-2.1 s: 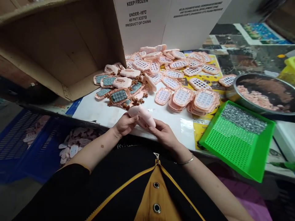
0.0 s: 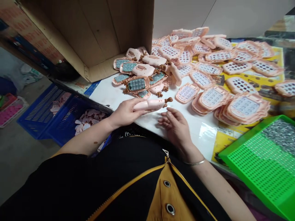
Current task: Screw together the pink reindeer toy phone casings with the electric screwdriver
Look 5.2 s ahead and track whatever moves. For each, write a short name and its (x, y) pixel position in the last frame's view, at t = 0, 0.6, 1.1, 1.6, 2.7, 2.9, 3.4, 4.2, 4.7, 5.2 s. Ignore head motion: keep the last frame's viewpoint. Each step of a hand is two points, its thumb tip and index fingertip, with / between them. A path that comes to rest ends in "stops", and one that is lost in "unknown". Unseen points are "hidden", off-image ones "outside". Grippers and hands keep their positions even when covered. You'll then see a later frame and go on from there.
pink antlered back casing with circuit board: (137, 85) (137, 85) (140, 87) (157, 105) (147, 100) (148, 99) (152, 101) (167, 101) (177, 106) (165, 103)
pink front casing with white keypad: (187, 93) (187, 93) (187, 93) (187, 93) (178, 96) (167, 106) (167, 104) (179, 105) (184, 109) (182, 112)
left hand: (147, 112)/(146, 103) (126, 113)/(126, 102) (141, 97)/(139, 78) (151, 107)/(166, 92) (141, 97)/(154, 98) (142, 95)/(154, 97) (146, 92)/(157, 98) (156, 91)/(170, 96) (155, 101)/(178, 103) (169, 108)/(168, 101)

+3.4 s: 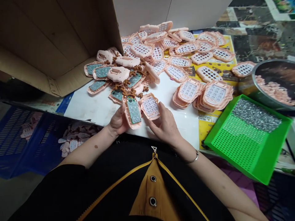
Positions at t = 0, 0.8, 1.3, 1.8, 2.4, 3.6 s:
pink antlered back casing with circuit board: (133, 112) (149, 112) (161, 127) (147, 116) (157, 114) (158, 116)
pink front casing with white keypad: (150, 107) (161, 108) (167, 112) (165, 115) (158, 114) (156, 121)
left hand: (125, 102)/(139, 103) (134, 103)/(150, 100) (132, 123)/(160, 110) (152, 118)/(150, 106) (168, 126)/(155, 108) (158, 116)/(158, 108)
right hand: (147, 120)/(155, 102) (168, 112)/(154, 108) (176, 114)/(156, 112) (167, 121)/(152, 116) (152, 128)/(148, 117) (155, 127)/(148, 117)

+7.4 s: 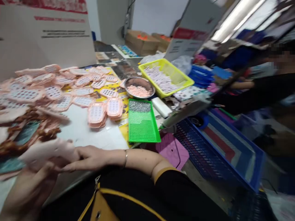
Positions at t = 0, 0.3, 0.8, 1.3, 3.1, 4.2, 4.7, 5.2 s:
pink antlered back casing with circuit board: (50, 153) (63, 154) (71, 151) (74, 148) (109, 158) (123, 139) (123, 141) (122, 142)
dark electric screwdriver: (190, 110) hidden hidden hidden (184, 118) (167, 108) (169, 115) (161, 119)
left hand: (64, 152)/(63, 136) (54, 148)/(64, 141) (50, 142)/(59, 134) (45, 140)/(63, 135) (116, 150)/(117, 145) (130, 134)/(128, 131) (130, 136)/(127, 131) (131, 136)/(126, 131)
right hand: (59, 177)/(73, 169) (71, 165)/(73, 161) (71, 171)/(74, 149) (82, 146)/(81, 156) (178, 120)/(181, 111) (149, 112)/(152, 108) (146, 121)/(145, 112) (141, 125)/(143, 126)

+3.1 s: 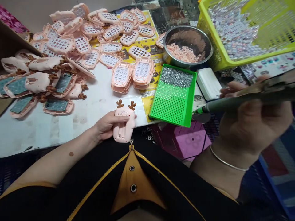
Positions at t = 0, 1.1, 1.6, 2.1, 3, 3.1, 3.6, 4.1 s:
pink antlered back casing with circuit board: (124, 124) (141, 111) (140, 112) stops
dark electric screwdriver: (254, 99) (226, 77) (226, 90) (215, 92) (232, 87) (235, 86) (231, 79) (214, 90)
left hand: (132, 119)/(133, 114) (149, 106)/(148, 103) (149, 109)/(147, 103) stops
right hand: (243, 100)/(257, 86) (188, 82)/(194, 75) (180, 92)/(181, 80) (173, 95)/(176, 98) unknown

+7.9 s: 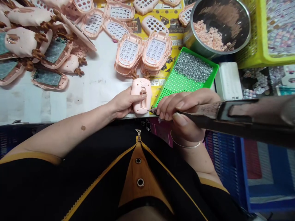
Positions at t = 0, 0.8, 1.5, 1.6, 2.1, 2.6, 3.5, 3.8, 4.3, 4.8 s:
pink antlered back casing with circuit board: (141, 96) (141, 96) (142, 96) (142, 96) (142, 97) (143, 96) (142, 97) (142, 97) (135, 99) (78, 100)
dark electric screwdriver: (226, 117) (264, 76) (255, 96) (242, 110) (210, 119) (205, 107) (199, 114) (198, 115) (210, 133) hidden
left hand: (151, 97)/(149, 90) (149, 96)/(148, 88) (148, 96)/(148, 88) (149, 96)/(147, 88) (150, 98)/(148, 91) (150, 99)/(148, 89) (152, 99)/(150, 92) (151, 102)/(151, 91) (141, 96)/(139, 90) (62, 108)/(88, 90)
right hand: (169, 118)/(179, 114) (236, 65)/(237, 63) (228, 82)/(218, 87) (224, 110)/(221, 97) (161, 128)/(163, 114) (158, 114)/(161, 108) (143, 123)/(150, 118) (139, 126)/(148, 123) unknown

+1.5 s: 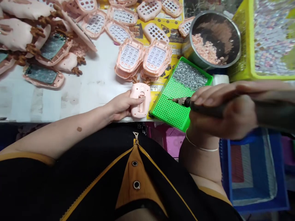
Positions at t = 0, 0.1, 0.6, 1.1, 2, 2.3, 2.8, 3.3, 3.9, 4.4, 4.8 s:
pink antlered back casing with circuit board: (140, 100) (140, 100) (140, 102) (141, 101) (141, 101) (141, 102) (133, 104) (75, 104) (69, 105) (67, 103) (74, 107)
dark electric screwdriver: (244, 110) (233, 123) (205, 131) (201, 119) (196, 125) (195, 126) (207, 145) (230, 183) hidden hidden hidden
left hand: (146, 101)/(146, 93) (147, 102)/(146, 93) (148, 103)/(147, 96) (148, 105)/(146, 94) (150, 104)/(148, 97) (149, 107)/(149, 97) (140, 101)/(138, 95) (58, 112)/(86, 93) (51, 113)/(77, 97) (42, 87)/(69, 85) (71, 125)/(69, 105)
right hand: (223, 98)/(214, 101) (221, 126)/(218, 113) (161, 140)/(164, 126) (159, 125)/(162, 119) (142, 132)/(149, 127) (138, 134)/(147, 132) unknown

